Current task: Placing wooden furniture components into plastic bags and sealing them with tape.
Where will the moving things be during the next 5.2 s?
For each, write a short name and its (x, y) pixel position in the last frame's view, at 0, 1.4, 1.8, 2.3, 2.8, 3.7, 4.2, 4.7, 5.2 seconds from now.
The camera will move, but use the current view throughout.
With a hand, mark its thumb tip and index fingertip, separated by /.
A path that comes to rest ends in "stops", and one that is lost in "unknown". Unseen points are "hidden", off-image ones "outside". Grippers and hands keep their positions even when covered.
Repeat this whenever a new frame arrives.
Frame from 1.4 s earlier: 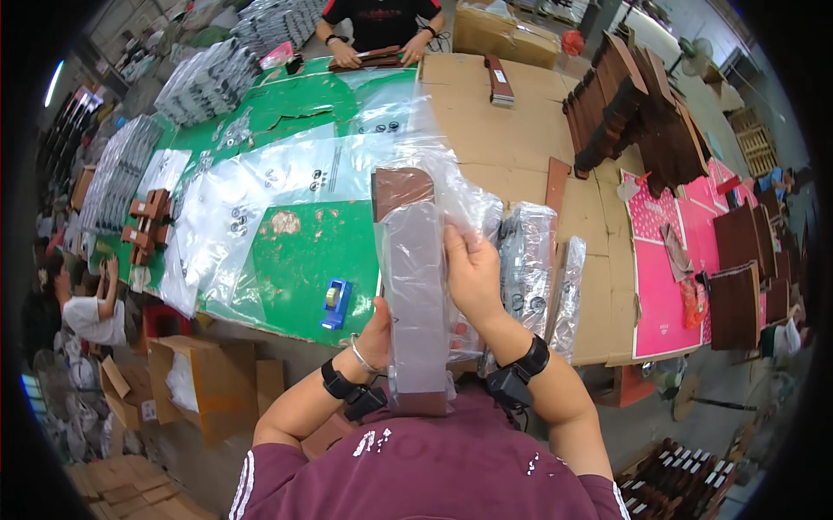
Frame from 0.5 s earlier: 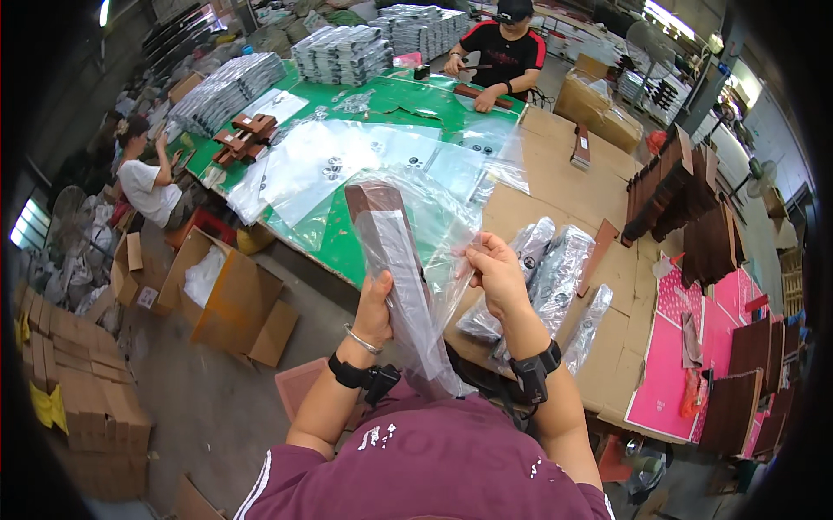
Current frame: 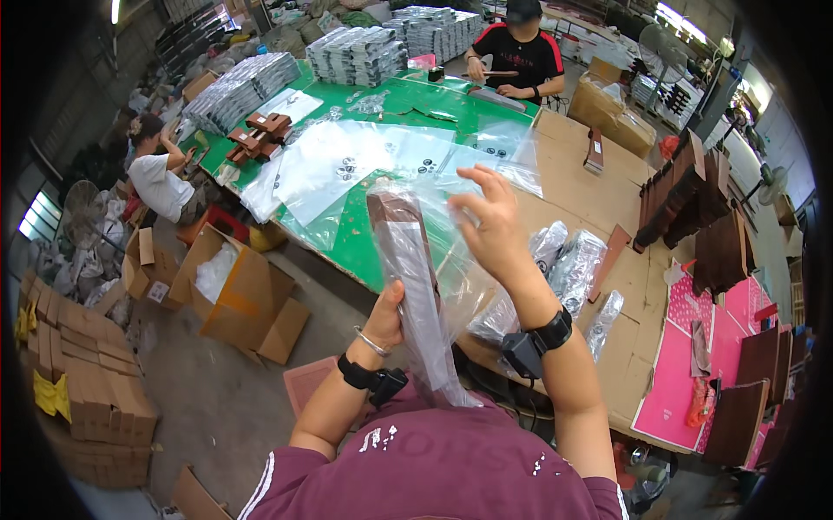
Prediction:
brown wooden furniture part in a clear plastic bag: (416, 289) (363, 294) (343, 256) (345, 239) (350, 234) (350, 230) (340, 223) (345, 211) (345, 211)
left hand: (390, 282)/(424, 273) (349, 280)/(375, 283) (340, 260)/(348, 248) (343, 245)/(352, 230) (349, 241)/(349, 224) (369, 203)/(365, 201) (371, 196)/(375, 197) (367, 194)/(365, 192) (371, 195)/(371, 196)
right hand: (451, 215)/(459, 185) (456, 241)/(454, 236) (402, 231)/(407, 233) (404, 228)/(404, 228) (414, 226)/(413, 226) (385, 232)/(393, 232) (393, 235)/(397, 233) (397, 230)/(399, 228) (402, 226)/(411, 220)

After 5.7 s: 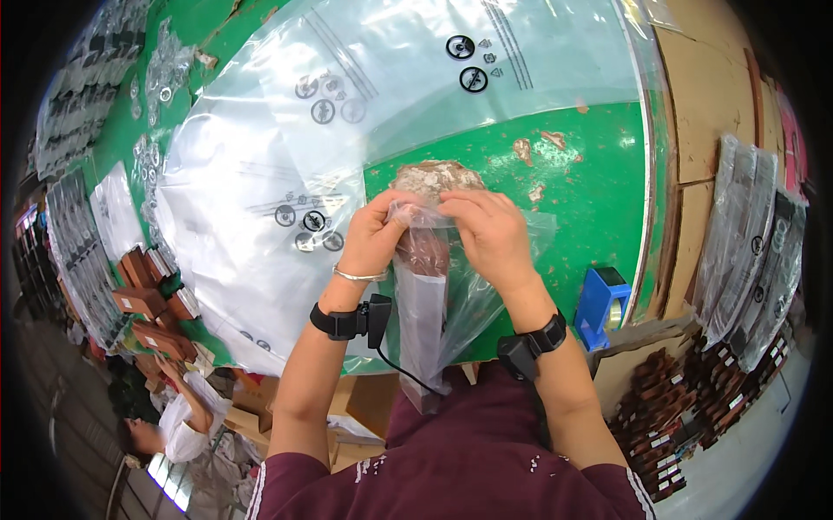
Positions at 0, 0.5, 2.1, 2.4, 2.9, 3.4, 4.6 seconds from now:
brown wooden furniture part in a clear plastic bag: (423, 305) (424, 301) (429, 300) (430, 302) (424, 300) (426, 303) (421, 322)
left hand: (408, 210)/(414, 202) (424, 227)/(425, 212) (406, 228)/(413, 225) (417, 230)/(415, 228) (397, 224)/(409, 225) (409, 233)/(408, 231) (410, 270)/(399, 258)
right hand: (460, 218)/(443, 206) (463, 208)/(456, 189) (440, 215)/(442, 208) (440, 218)/(443, 212) (449, 237)/(454, 202) (453, 231)/(455, 230) (506, 247)/(509, 243)

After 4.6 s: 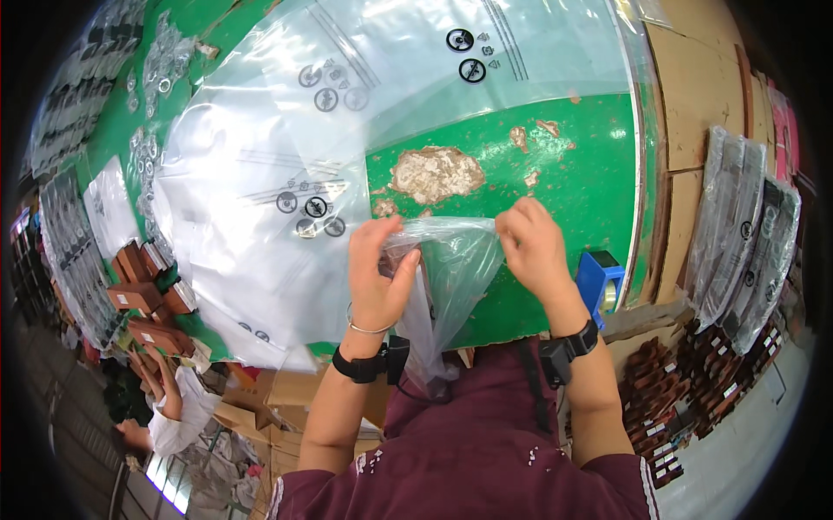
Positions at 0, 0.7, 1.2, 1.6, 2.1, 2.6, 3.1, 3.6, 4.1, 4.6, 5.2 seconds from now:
brown wooden furniture part in a clear plastic bag: (422, 305) (420, 310) (426, 305) (425, 315) (432, 309) (450, 305) (471, 347) (502, 419) (531, 468) (531, 470) (542, 468)
left hand: (410, 254)/(399, 242) (405, 254)/(400, 253) (432, 234)/(422, 223) (435, 243)/(408, 206) (453, 322)/(443, 260) (453, 284)/(442, 249) (458, 328)/(472, 313) (511, 379)/(485, 334) (549, 446)/(567, 398) (553, 444)/(577, 408) (601, 440)/(599, 402)
right hand: (503, 231)/(505, 227) (472, 235)/(467, 204) (423, 280)/(403, 275) (419, 280)/(388, 277) (431, 281)/(405, 277) (445, 285)/(442, 227) (484, 292)/(487, 254) (564, 389)/(549, 356) (566, 482)/(565, 468) (552, 474)/(571, 474) (570, 475)/(590, 451)

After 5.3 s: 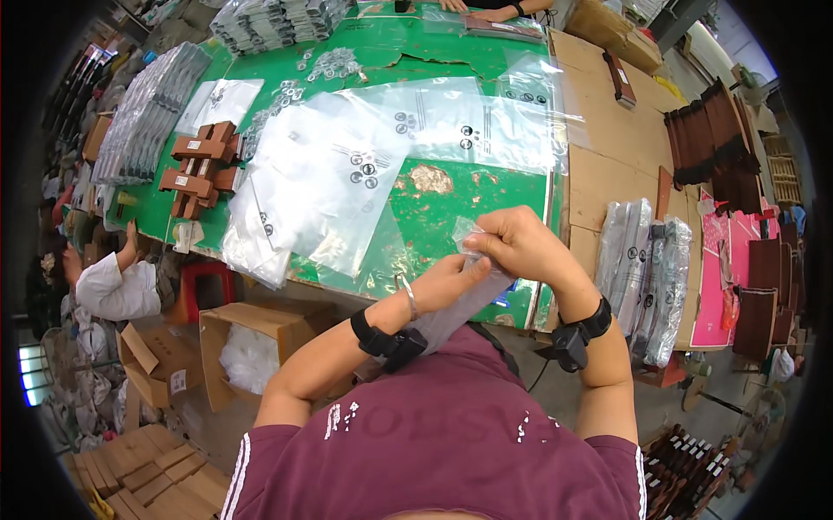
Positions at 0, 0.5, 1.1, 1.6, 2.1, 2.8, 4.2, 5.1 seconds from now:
brown wooden furniture part in a clear plastic bag: (449, 316) (456, 310) (450, 308) (442, 306) (443, 308) (404, 276) (424, 260) (422, 260)
left hand: (489, 263)/(492, 280) (491, 261)/(478, 271) (486, 273)/(481, 246) (478, 263)/(480, 253) (469, 245)/(475, 238) (392, 202)/(419, 197) (405, 182)/(439, 186) (416, 268)/(433, 230)
right hand: (470, 240)/(488, 243) (495, 229)/(504, 189) (518, 243)/(509, 261) (506, 267)/(499, 272) (474, 228)/(481, 233) (429, 254)/(456, 199) (411, 232)/(437, 191) (448, 197)/(483, 157)

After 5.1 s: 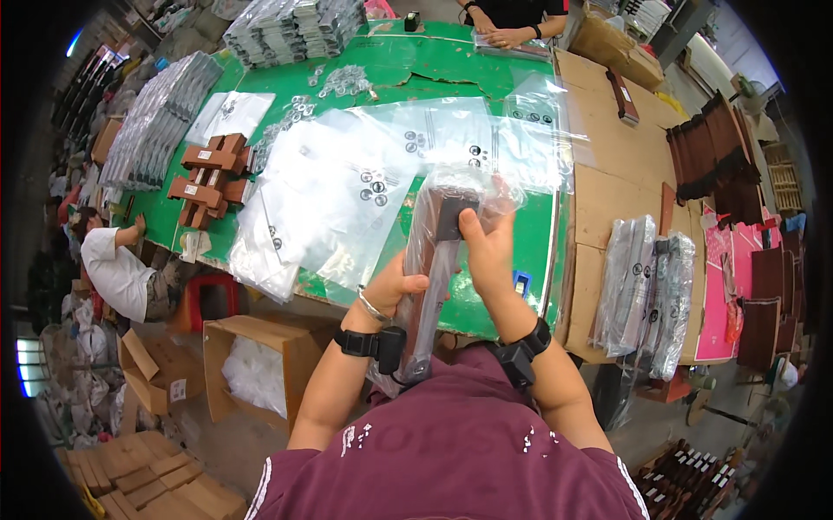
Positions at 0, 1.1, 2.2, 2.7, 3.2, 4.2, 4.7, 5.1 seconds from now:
brown wooden furniture part in a clear plastic bag: (433, 276) (393, 281) (426, 288) (421, 288) (418, 291) (423, 257) (401, 243) (396, 248)
left hand: (427, 283)/(444, 247) (372, 272)/(409, 246) (399, 281)/(444, 276) (392, 283)/(432, 272) (390, 276)/(430, 269) (456, 292)/(393, 218) (379, 208)/(383, 197) (374, 198)/(393, 191)
right hand: (460, 213)/(493, 174) (442, 244)/(435, 228) (471, 174)/(455, 161) (486, 169)/(475, 178) (475, 181)/(472, 146) (433, 194)/(427, 196) (425, 197)/(420, 158) (464, 183)/(460, 172)

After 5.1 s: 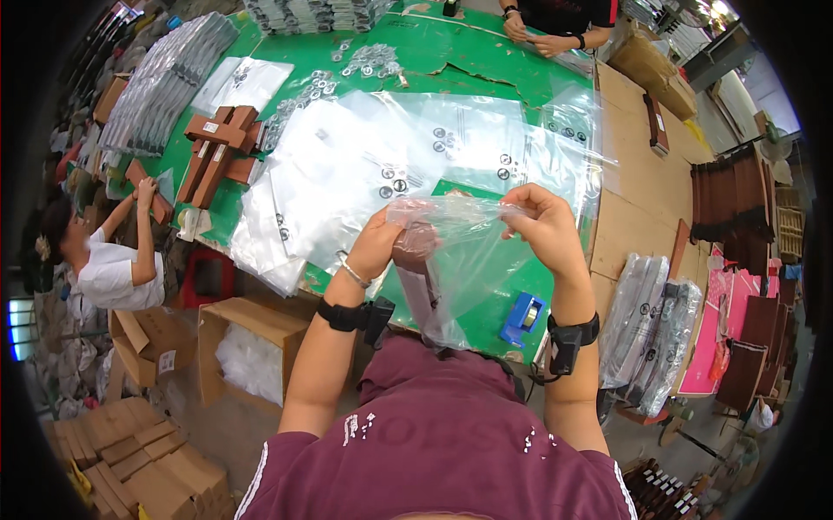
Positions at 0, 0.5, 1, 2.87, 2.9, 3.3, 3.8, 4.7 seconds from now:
brown wooden furniture part in a clear plastic bag: (423, 273) (423, 262) (440, 264) (447, 268) (447, 267) (448, 254) (459, 241) (468, 222)
left hand: (404, 213)/(424, 208) (398, 195)/(428, 201) (416, 215)/(427, 209) (431, 191)/(436, 207) (429, 192)/(435, 207) (448, 200)/(445, 187) (433, 194)/(446, 193) (456, 188)/(464, 182)
right hand: (505, 216)/(503, 204) (457, 234)/(465, 197) (477, 222)/(473, 217) (495, 226)/(484, 228) (493, 225)/(483, 228) (485, 218)/(487, 215) (502, 226)/(502, 224) (506, 210)/(518, 204)

